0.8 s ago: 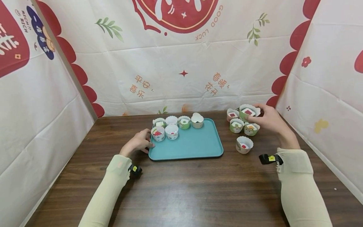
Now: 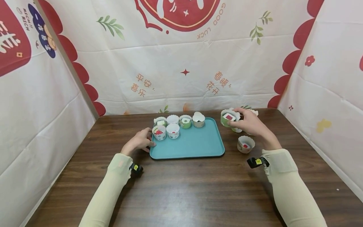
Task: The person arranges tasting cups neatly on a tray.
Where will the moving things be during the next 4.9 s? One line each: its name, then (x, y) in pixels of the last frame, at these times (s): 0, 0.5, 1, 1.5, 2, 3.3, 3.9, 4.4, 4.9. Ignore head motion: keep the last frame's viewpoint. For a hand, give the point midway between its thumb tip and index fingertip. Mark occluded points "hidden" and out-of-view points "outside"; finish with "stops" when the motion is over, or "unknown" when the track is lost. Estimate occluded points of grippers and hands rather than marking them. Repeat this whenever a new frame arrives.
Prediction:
green paper cup with dark red square: (230, 118) (223, 117) (211, 121) (196, 123) (187, 128) stops
right hand: (235, 118) (228, 117) (215, 120) (200, 123) (192, 127) (193, 130) (195, 127) (198, 125) (203, 126)

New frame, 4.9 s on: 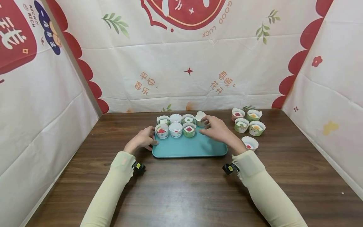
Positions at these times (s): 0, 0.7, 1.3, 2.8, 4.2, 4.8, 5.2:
beige paper cup with red piece: (250, 144) (250, 144) (248, 145) (244, 142) (240, 137) stops
right hand: (206, 126) (233, 134) (251, 141) (248, 142) (244, 137) stops

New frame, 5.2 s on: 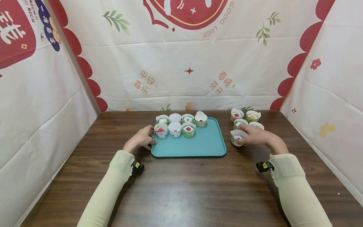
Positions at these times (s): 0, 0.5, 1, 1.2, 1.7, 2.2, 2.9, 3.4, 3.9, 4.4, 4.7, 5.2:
beige paper cup with red piece: (239, 137) (238, 138) (238, 137) (238, 137) (234, 135) (228, 133) (208, 129) (203, 129) stops
right hand: (242, 138) (242, 138) (242, 138) (242, 137) (237, 133) (230, 132) (214, 127) (208, 127) (208, 125) (208, 125) (212, 123) (240, 117)

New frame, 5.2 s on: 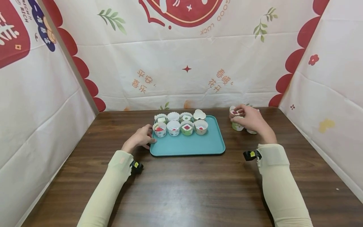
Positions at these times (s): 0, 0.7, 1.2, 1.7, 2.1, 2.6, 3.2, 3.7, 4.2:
green paper cup with orange square: (252, 130) (252, 130) (252, 130) (253, 127) (253, 127) (253, 127) (253, 125) (254, 121) (250, 116)
right hand: (238, 115) (252, 120) (256, 120) (257, 121) (258, 124) (258, 124) (259, 122) (259, 118) (254, 114)

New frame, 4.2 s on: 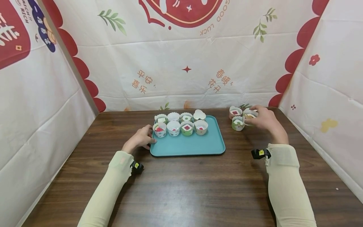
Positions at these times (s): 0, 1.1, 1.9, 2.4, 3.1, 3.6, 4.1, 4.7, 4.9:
green paper cup with orange square: (250, 117) (239, 116) (229, 118) (226, 119) (220, 122) (212, 124) (202, 127) (182, 131) (173, 133)
right hand: (254, 115) (241, 113) (232, 116) (228, 117) (222, 121) (216, 123) (205, 126) (184, 130) (176, 132)

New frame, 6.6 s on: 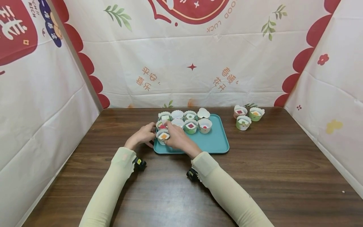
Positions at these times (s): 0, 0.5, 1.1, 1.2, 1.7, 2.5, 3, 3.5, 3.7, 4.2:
right hand: (171, 132) (183, 123) (226, 114) (230, 112) (241, 112) (240, 115) (239, 116) (240, 116) (241, 115) (247, 114)

